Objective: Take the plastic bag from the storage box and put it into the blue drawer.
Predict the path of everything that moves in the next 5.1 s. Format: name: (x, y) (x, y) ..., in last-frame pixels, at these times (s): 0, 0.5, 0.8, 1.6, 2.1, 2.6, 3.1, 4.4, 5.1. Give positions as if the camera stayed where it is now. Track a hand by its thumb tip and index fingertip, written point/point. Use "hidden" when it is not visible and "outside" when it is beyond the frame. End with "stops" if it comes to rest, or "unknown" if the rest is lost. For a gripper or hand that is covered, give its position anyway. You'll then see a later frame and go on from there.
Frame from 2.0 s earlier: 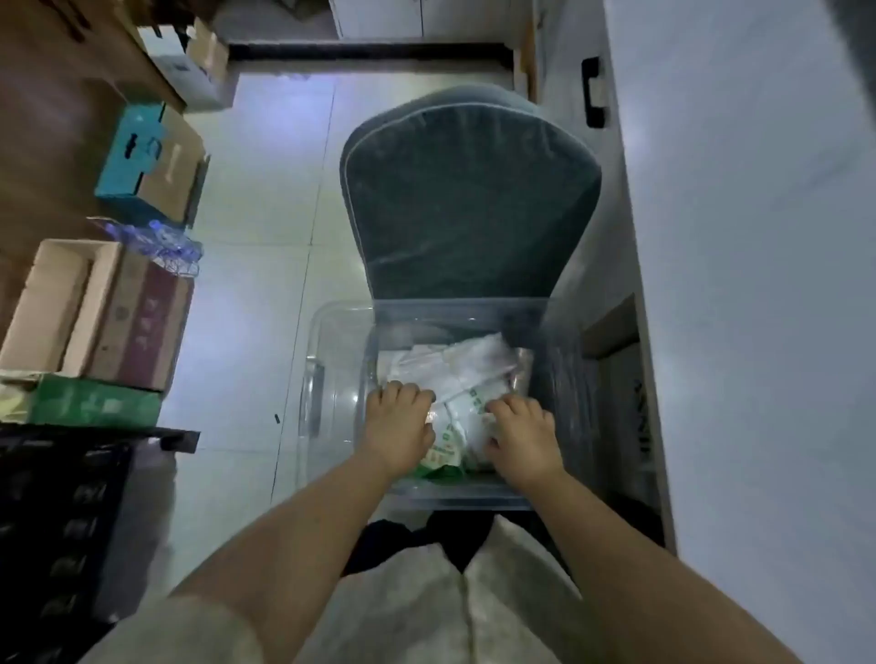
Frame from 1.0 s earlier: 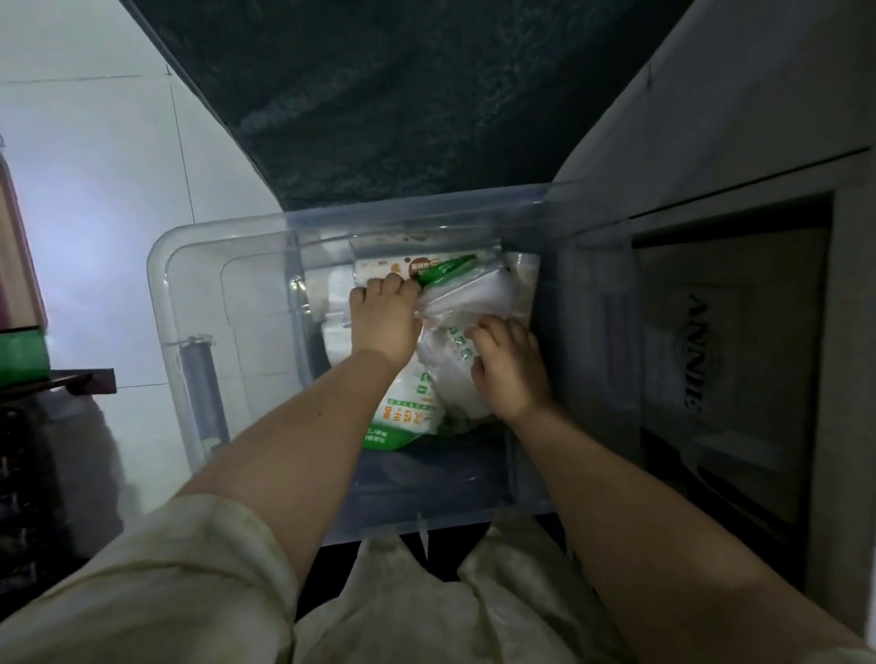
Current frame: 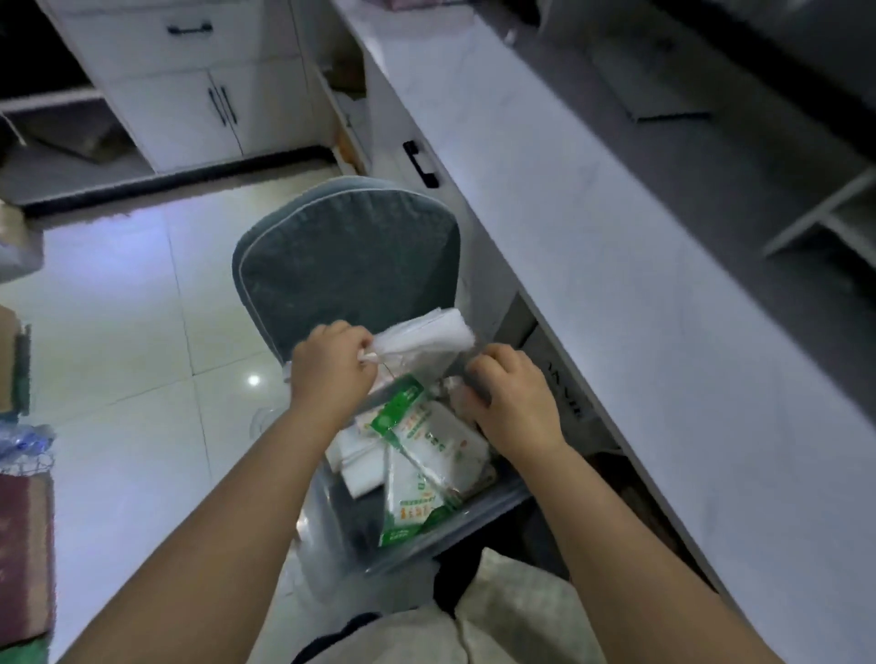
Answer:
rubber-banded bundle of clear plastic bags: (383, 348) (683, 485) outside hidden hidden hidden hidden hidden hidden
left hand: (364, 360)/(368, 344) (649, 462)/(663, 449) outside unknown
right hand: (469, 390)/(477, 377) (738, 663)/(751, 628) outside unknown

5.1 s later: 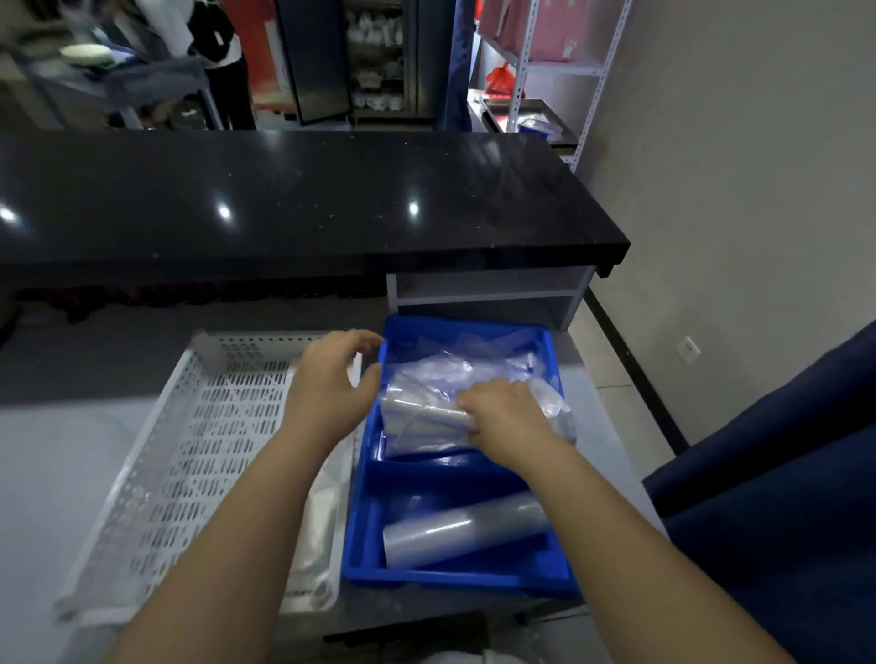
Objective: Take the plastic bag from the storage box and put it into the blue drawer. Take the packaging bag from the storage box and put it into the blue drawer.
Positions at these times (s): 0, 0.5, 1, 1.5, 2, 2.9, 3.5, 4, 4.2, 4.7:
loose stack of clear plastic bags: (468, 411) (463, 425) (458, 433) stops
left hand: (376, 368)/(379, 344) (442, 447)/(439, 443) (381, 440)/(363, 408) outside unknown
right hand: (473, 428)/(468, 414) (489, 454)/(492, 440) (403, 428)/(390, 402) outside outside outside outside outside outside outside

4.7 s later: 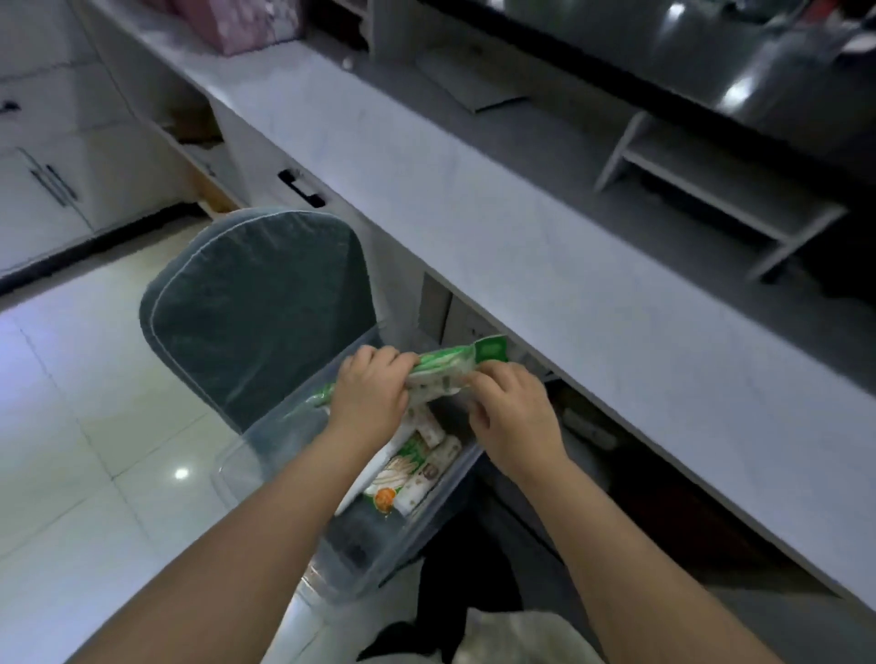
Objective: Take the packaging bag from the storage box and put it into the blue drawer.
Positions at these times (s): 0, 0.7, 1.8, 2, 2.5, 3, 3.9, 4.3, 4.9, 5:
green and white disposable glove packs: (418, 372) outside outside outside outside outside outside outside outside outside
left hand: (395, 393)/(410, 366) outside outside outside outside outside outside outside outside outside
right hand: (485, 401)/(474, 389) outside outside outside outside outside outside outside outside outside

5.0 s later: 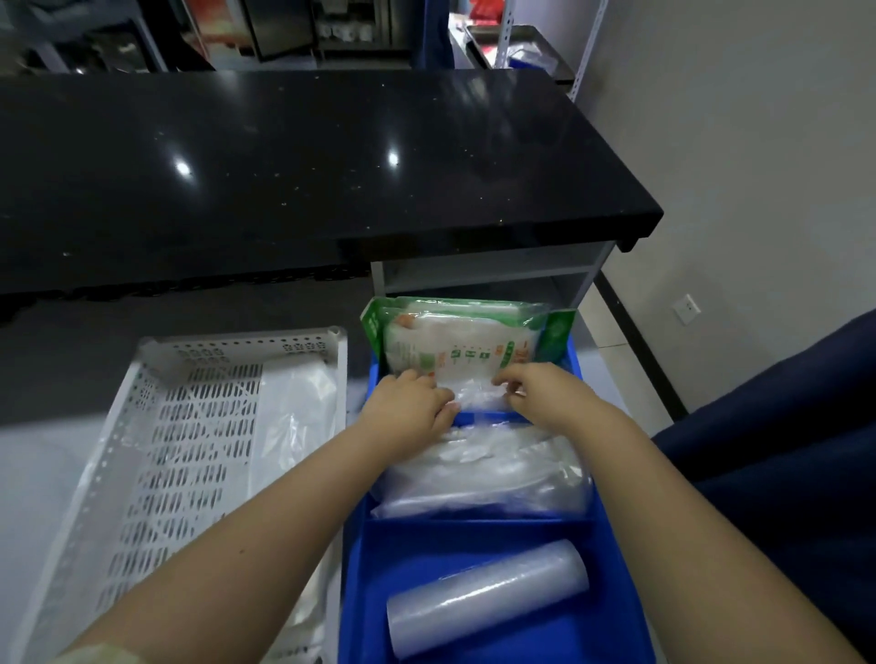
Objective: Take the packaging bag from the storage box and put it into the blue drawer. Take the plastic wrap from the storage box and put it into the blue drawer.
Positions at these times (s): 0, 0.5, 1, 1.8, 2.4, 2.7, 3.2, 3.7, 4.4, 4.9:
left hand: (454, 402)/(449, 401) (284, 449)/(271, 415) unknown
right hand: (504, 393)/(490, 381) (358, 426)/(330, 402) outside outside outside outside outside outside outside outside

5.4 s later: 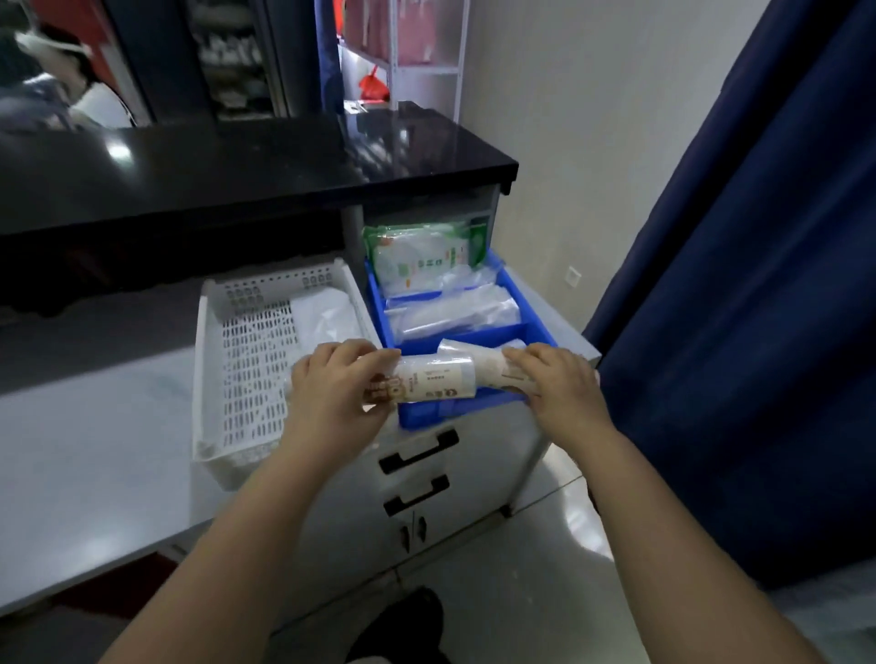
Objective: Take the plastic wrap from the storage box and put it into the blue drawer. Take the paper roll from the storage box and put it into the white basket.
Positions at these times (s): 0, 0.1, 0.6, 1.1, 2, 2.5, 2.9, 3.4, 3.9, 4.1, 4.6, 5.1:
labelled plastic wrap roll: (387, 379) (395, 333) (426, 288) (432, 291) (408, 297) (417, 296) (424, 292) (427, 303) (494, 352) (492, 349) (492, 349) hidden
labelled plastic wrap roll: (500, 368) (489, 352) (463, 345) (469, 340) (478, 349) (478, 349) (478, 349) (478, 349) (478, 349) (478, 349) hidden hidden
plain translucent plastic roll: (470, 372) (470, 372) (470, 372) (470, 372) (470, 372) (470, 372) (485, 371) (503, 291) (513, 285) (496, 308) (495, 333) hidden
left hand: (388, 406)/(391, 356) (396, 357)/(398, 312) (430, 309)/(427, 273) (433, 315)/(423, 280) (407, 320)/(393, 288) (417, 323)/(405, 287) (423, 318)/(413, 285) (423, 325)/(411, 291) (501, 357)/(490, 335) (446, 350)/(436, 328) (391, 348)/(377, 330) outside
right hand: (528, 396)/(508, 351) (522, 371)/(494, 329) (488, 346)/(467, 321) (485, 355)/(464, 342) (481, 375)/(457, 352) (495, 370)/(473, 349) (495, 370)/(481, 354) (531, 306)/(515, 272) (531, 305)/(523, 274) (511, 324)/(498, 296) (437, 335)/(416, 313) outside

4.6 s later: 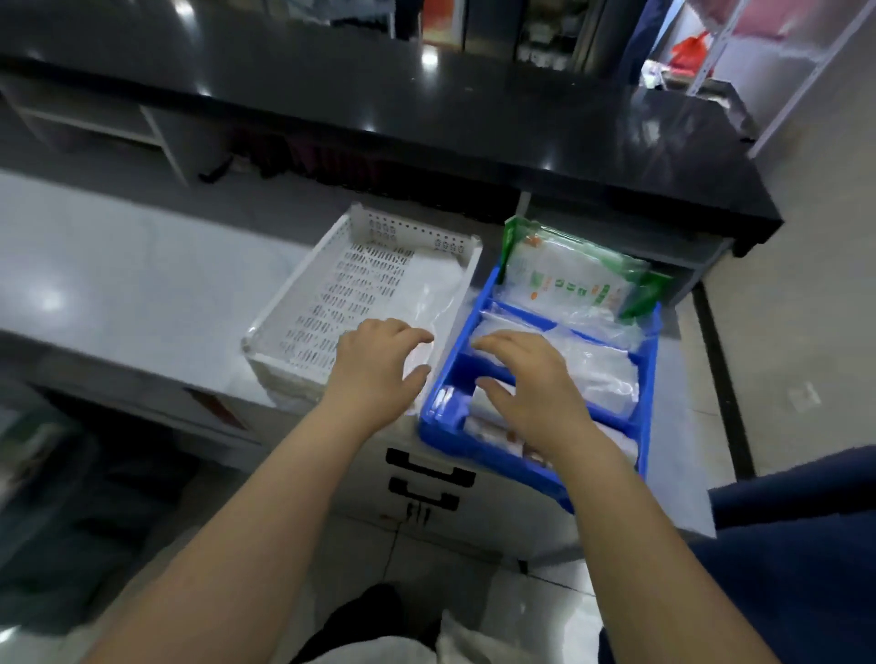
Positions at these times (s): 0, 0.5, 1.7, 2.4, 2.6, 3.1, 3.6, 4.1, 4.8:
left hand: (425, 364)/(428, 336) outside outside outside outside outside outside outside outside
right hand: (481, 381)/(473, 344) outside outside outside outside outside outside outside outside

